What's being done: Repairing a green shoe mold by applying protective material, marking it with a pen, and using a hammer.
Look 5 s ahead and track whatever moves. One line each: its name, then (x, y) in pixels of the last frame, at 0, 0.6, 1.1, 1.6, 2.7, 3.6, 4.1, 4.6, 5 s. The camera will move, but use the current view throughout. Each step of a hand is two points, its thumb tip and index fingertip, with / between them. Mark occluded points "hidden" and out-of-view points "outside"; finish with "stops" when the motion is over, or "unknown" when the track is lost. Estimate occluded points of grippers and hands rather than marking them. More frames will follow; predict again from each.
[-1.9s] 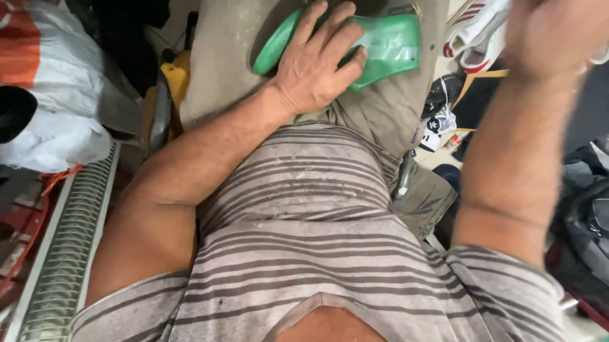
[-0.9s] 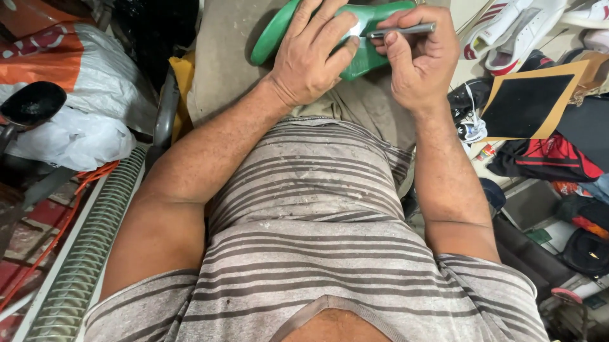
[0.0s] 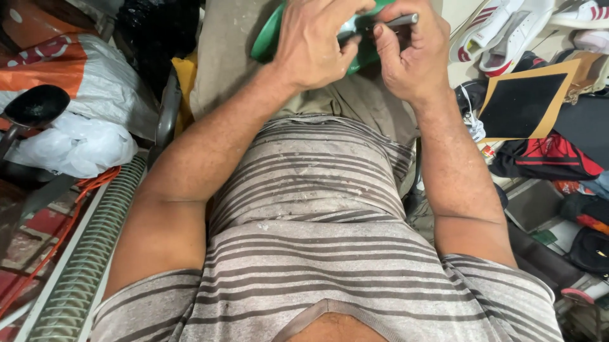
green shoe mold: (333, 33) (331, 27) (334, 37) (331, 35) (340, 20) (330, 21) (332, 27) stops
slim metal punch: (390, 24) (375, 25) (372, 38) (372, 38) (379, 19) (377, 33) (411, 23) (397, 29) (392, 31)
small hammer with purple handle: hidden hidden hidden hidden (427, 48) (386, 127) stops
left hand: (354, 39)/(366, 11) (369, 28)/(359, 34) (372, 34)/(362, 32) (368, 39)/(363, 36) (378, 26)/(365, 21) (357, 32)/outside (358, 30)/outside (333, 36)/outside (335, 32)/(364, 7)
right hand: (381, 22)/(386, 20) (377, 47)/(379, 12) unknown

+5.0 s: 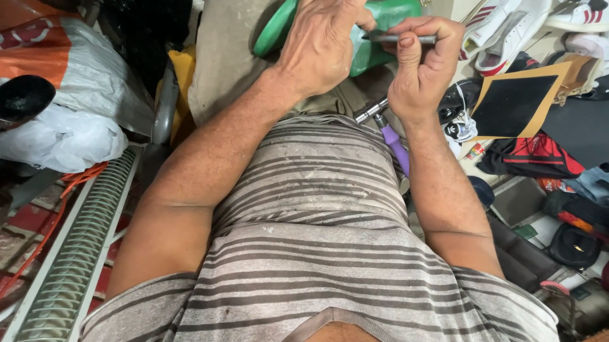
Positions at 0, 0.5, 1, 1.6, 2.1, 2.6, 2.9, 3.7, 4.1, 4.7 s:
slim metal punch: (400, 39) (394, 41) (387, 46) (385, 41) (379, 40) (380, 42) (378, 41) (372, 37) (380, 44) (372, 42)
small hammer with purple handle: (388, 133) (388, 133) (388, 133) (388, 133) (407, 143) (468, 100) (422, 73) (418, 117) (385, 137) (385, 137)
left hand: (339, 34)/(370, 12) (338, 43)/(368, 16) (369, 36)/(367, 40) (369, 29)/(366, 38) (384, 38)/(367, 39) (374, 37)/(366, 40) (374, 38)/(363, 37) (369, 32)/(368, 31) (379, 41)/(370, 39) (355, 54)/outside
right hand: (412, 33)/(417, 32) (402, 39)/(406, 37) (378, 45)/(386, 42) (378, 44)/(387, 38) (409, 132)/(411, 118) (454, 119)/(485, 73) (438, 98)/(431, 79) (415, 133)/(416, 116) (390, 114)/(421, 78) (380, 45)/(390, 39)

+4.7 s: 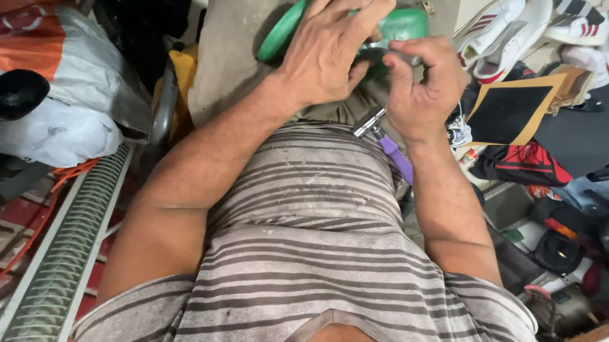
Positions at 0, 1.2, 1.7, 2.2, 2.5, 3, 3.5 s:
green shoe mold: (344, 33) (355, 37) (351, 35) (355, 25) (364, 17) stops
dark metal hand tool: hidden hidden hidden hidden hidden (414, 110) (395, 43)
left hand: (364, 59)/outside (371, 56)/(392, 4) (366, 92)/(396, 20) (356, 62)/(383, 24) (363, 50)/(391, 11) unknown
right hand: (394, 54)/(403, 49) outside unknown

